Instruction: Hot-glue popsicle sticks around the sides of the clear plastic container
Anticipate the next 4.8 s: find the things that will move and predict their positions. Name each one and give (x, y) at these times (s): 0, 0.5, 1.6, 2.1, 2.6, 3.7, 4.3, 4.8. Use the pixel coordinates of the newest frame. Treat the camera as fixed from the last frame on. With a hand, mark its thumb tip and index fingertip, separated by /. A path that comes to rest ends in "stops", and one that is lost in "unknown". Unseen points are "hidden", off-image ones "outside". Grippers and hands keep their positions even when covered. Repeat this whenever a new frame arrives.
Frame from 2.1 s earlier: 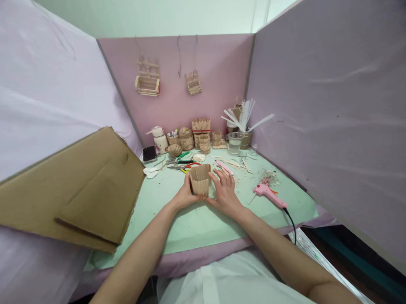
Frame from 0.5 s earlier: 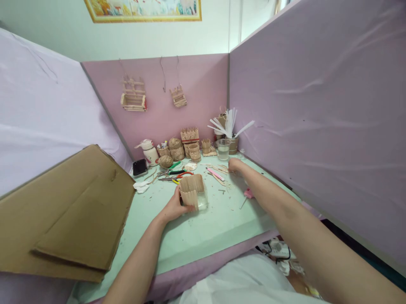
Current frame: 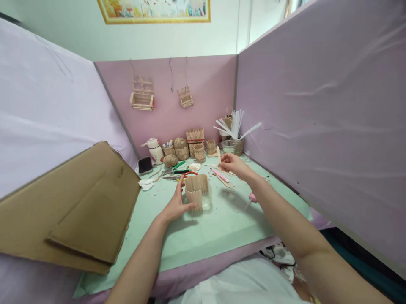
wooden popsicle stick: (219, 155) (213, 210) (194, 238) (187, 240) (184, 242) (196, 232) stops
pink hot glue gun: (252, 198) (252, 198) (252, 198) (252, 198) (252, 198) (252, 198) (267, 199) (265, 198)
left hand: (197, 203)/(184, 175) (207, 241)/(209, 229) (185, 249)/(184, 247) (179, 242)/(177, 239) (175, 243)/(172, 241) (187, 231)/(186, 230) stops
right hand: (219, 164)/(220, 162) (207, 217)/(210, 218) (204, 225)/(202, 222) (202, 228)/(202, 226) (200, 229)/(199, 226) (267, 201)/(276, 205) (262, 204)/(270, 204) (259, 201)/(266, 203)

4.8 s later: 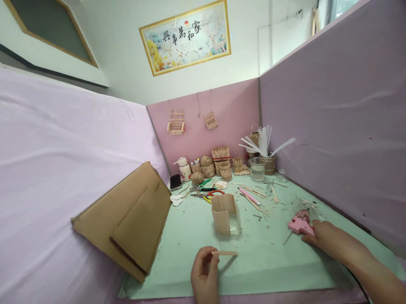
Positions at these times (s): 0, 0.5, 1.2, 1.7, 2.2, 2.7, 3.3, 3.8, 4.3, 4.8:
wooden popsicle stick: (225, 253) (225, 253) (224, 255) (219, 250) (217, 248) (222, 245) stops
pink hot glue gun: (304, 227) (289, 223) (260, 216) (236, 232) (245, 251) (252, 259) (251, 260) (249, 260) (250, 259) (254, 259)

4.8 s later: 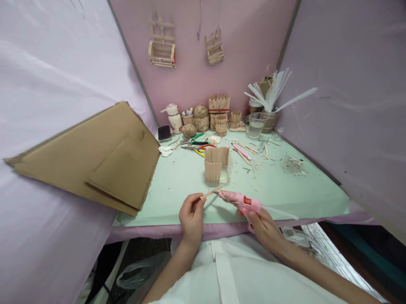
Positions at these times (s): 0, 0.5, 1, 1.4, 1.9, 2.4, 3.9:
wooden popsicle stick: (212, 192) (211, 192) (212, 192) (212, 192) (211, 192) (212, 191) (229, 173)
pink hot glue gun: (244, 203) (245, 201) (247, 199) (248, 198) (248, 197) (282, 178) (292, 186)
left hand: (203, 197)/(203, 196) (202, 197)/(202, 196) (202, 198)/(202, 196) (202, 198)/(202, 196) (202, 198)/(202, 197) (203, 197)/(202, 196) (212, 179)/(196, 153)
right hand: (246, 207)/(239, 218) (247, 206)/(243, 218) (249, 203)/(246, 215) (249, 202)/(247, 215) (249, 201)/(251, 216) (284, 183)/(288, 189) (236, 173)/(236, 177)

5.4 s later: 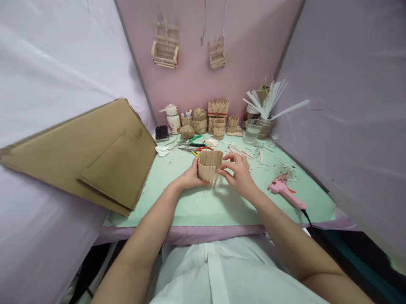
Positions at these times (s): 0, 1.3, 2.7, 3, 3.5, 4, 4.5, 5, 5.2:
right hand: (219, 170)/(219, 172) (218, 169)/(217, 171) (218, 169)/(218, 171) (218, 171)/(220, 163) (215, 183)/(227, 157) (214, 182)/(224, 158) (215, 181)/(224, 158) (217, 177)/(224, 157) (218, 175)/(225, 153)

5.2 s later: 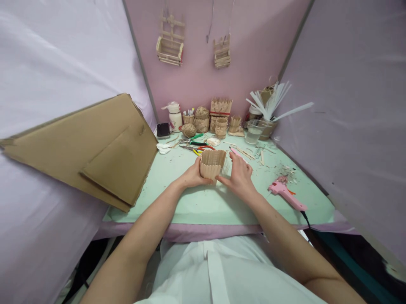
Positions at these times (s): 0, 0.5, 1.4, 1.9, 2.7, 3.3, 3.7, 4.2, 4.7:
right hand: (219, 174)/(227, 152) (220, 171)/(215, 164) (220, 171)/(215, 164) (220, 167)/(219, 169) (218, 165)/(218, 160) (217, 178)/(221, 156) (219, 172)/(220, 167) (219, 173)/(219, 168) (219, 177)/(220, 169)

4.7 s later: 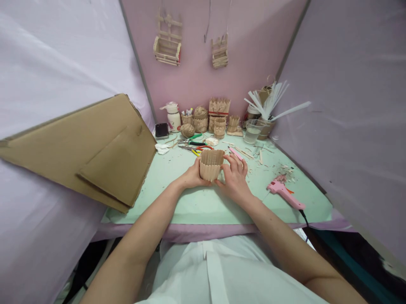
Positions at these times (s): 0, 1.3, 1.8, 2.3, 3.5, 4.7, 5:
wooden popsicle stick: (261, 157) (261, 157) (261, 157) (261, 157) (260, 143) (211, 187) (209, 188)
left hand: (213, 185)/(206, 154) (211, 185)/(205, 155) (211, 186)/(205, 155) (211, 186)/(205, 155) (204, 185)/(207, 159) (209, 182)/(207, 184) (205, 184)/(204, 183)
right hand: (218, 177)/(219, 169) (219, 171)/(223, 153) (218, 174)/(224, 155) (218, 177)/(227, 154) (255, 129)/(255, 133) (215, 192)/(215, 198) (212, 193)/(212, 195)

